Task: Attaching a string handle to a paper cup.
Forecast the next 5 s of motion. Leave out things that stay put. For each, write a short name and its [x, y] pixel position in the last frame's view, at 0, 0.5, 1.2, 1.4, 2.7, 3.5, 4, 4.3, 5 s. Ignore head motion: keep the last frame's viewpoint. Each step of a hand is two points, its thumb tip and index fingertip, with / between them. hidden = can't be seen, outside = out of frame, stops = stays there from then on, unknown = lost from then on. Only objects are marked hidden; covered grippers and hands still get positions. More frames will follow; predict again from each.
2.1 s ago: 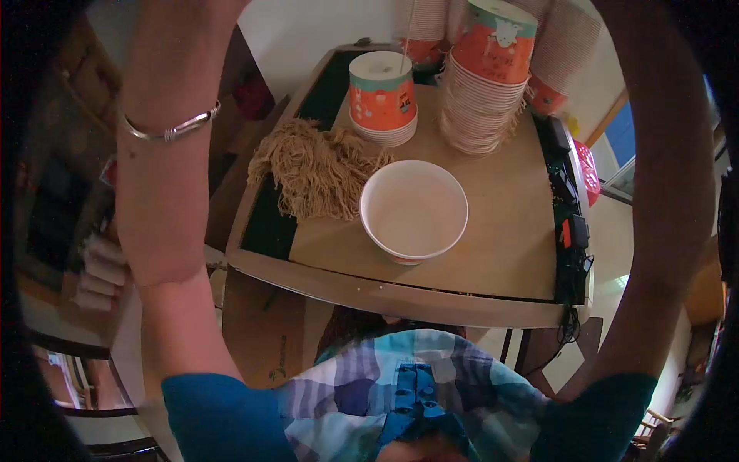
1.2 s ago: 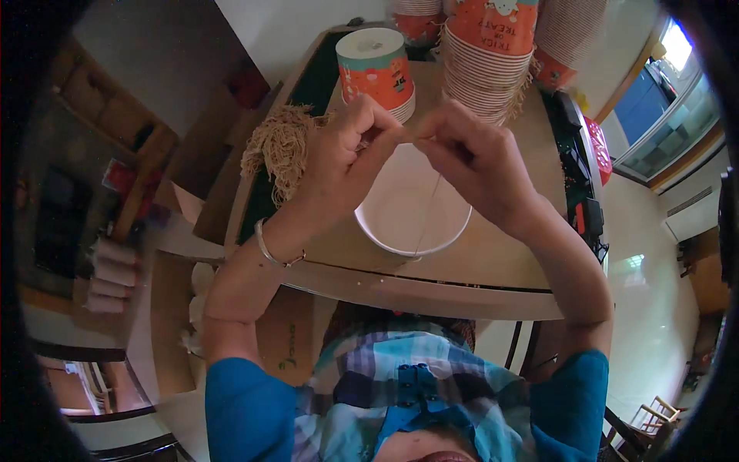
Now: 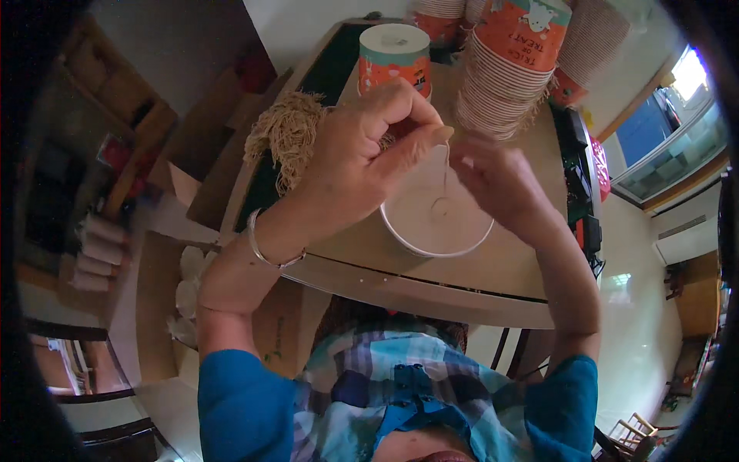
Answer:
piece of tan twine: [445, 179] [436, 189] [442, 204] [439, 206] [425, 208] [422, 224] [412, 224] stops
left hand: [439, 136]/[426, 140] [412, 153]/[403, 153] [384, 143]/[396, 157] [395, 151]/[398, 166] [400, 183]/[399, 180] [370, 209]/[373, 196] [378, 219]/[377, 201] stops
right hand: [452, 173]/[450, 163] [433, 172]/[421, 153] [430, 175]/[431, 177] [428, 180]/[429, 180] [421, 186]/[425, 180] [405, 203]/[407, 209] [401, 206]/[405, 211] stops

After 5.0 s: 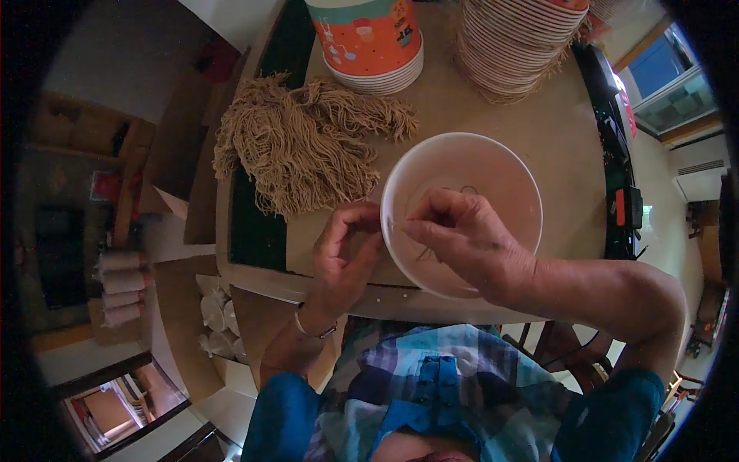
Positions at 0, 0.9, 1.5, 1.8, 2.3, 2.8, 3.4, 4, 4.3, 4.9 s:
orange paper cup with white interior: [461, 214] [463, 215] [463, 218] [460, 221] [451, 228] [448, 234] [455, 233] [454, 231] [452, 233] [462, 253]
piece of tan twine: [419, 247] [418, 251] [420, 252] [419, 253] [422, 235] hidden hidden [376, 226] [383, 232] [407, 242]
left hand: [380, 237]/[376, 215] [379, 233]/[379, 219] [382, 232]/[382, 219] [391, 237]/[390, 219] [395, 245]/[381, 210] [402, 239]/[393, 227] [416, 243]/[409, 224] [338, 226]/[343, 228] [345, 238]/[346, 236] [423, 207]/[419, 201]
right hand: [408, 231]/[412, 238] [395, 230]/[402, 232] [399, 229]/[401, 231] [405, 229]/[406, 228] [417, 222]/[417, 222] [419, 222]/[414, 220] [426, 223]/[417, 219] [426, 230]/[427, 237] [426, 230]/[426, 238] [428, 254]/[408, 227]

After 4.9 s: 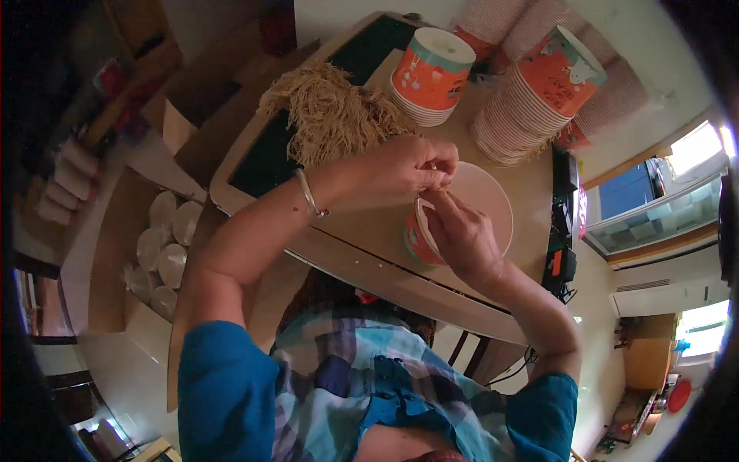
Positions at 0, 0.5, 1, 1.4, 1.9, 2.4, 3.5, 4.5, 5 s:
orange paper cup with white interior: [461, 216] [467, 205] [470, 201] [474, 210] [479, 211] [477, 214] [476, 221] stops
piece of tan twine: [423, 202] [440, 187] [439, 206] [438, 226] [429, 224] [430, 229] [431, 234] [430, 226] [432, 221]
left hand: [445, 180]/[442, 177] [453, 181]/[450, 179] [436, 187]/[439, 175] [433, 239]/[425, 236] [413, 228]/[412, 231] [391, 242]/[396, 252] [418, 247]/[424, 273] [419, 233]/[419, 230] [426, 219]/[425, 217]
right hand: [431, 218]/[429, 191] [444, 221]/[441, 202] [444, 207]/[452, 221] [441, 214]/[440, 225] [442, 214]/[439, 220] [440, 219]/[437, 224] [439, 225]/[437, 231] [439, 231]/[440, 234] [442, 228]/[442, 227]

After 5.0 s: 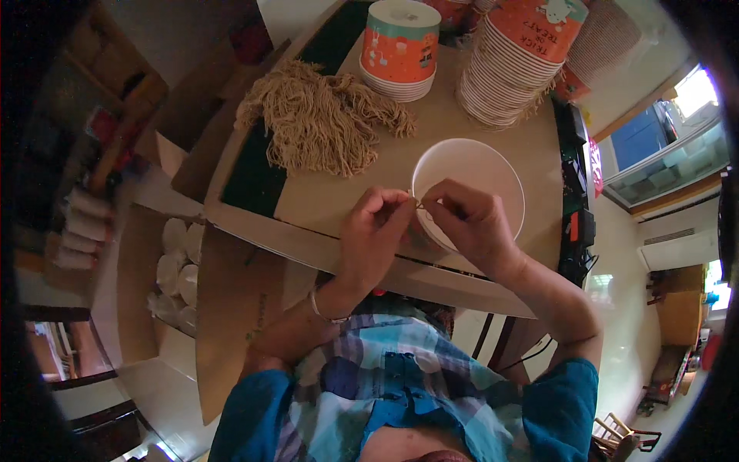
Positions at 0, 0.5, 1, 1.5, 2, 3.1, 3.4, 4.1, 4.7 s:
piece of tan twine: [418, 203] [425, 202] [428, 204] [431, 203] [429, 205] [434, 213] [434, 214] [437, 206] [433, 207]
left hand: [410, 203]/[410, 201] [416, 204]/[417, 201] [420, 208]/[420, 203] [423, 204]/[420, 200] [425, 205]/[422, 201] [424, 212]/[427, 201] stops
right hand: [430, 209]/[431, 208] [430, 206]/[433, 205] [436, 208]/[438, 201] [441, 210]/[440, 200] [442, 210]/[434, 201] [441, 202]/[441, 211] [446, 205]/[442, 211] [442, 209]/[450, 202] [442, 214]/[445, 207]

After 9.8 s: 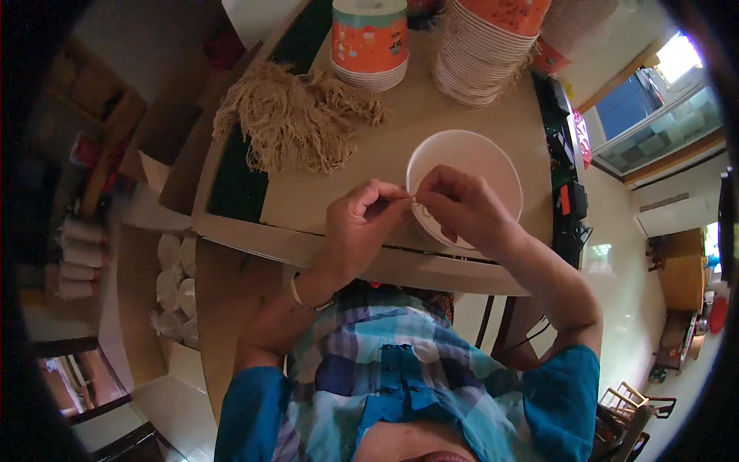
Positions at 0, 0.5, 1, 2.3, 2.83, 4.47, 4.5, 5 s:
left hand: [403, 205]/[402, 200] [398, 206]/[395, 205] [407, 203]/[410, 196] [406, 204]/[404, 206] [401, 192]/[400, 197] [405, 196]/[408, 189] stops

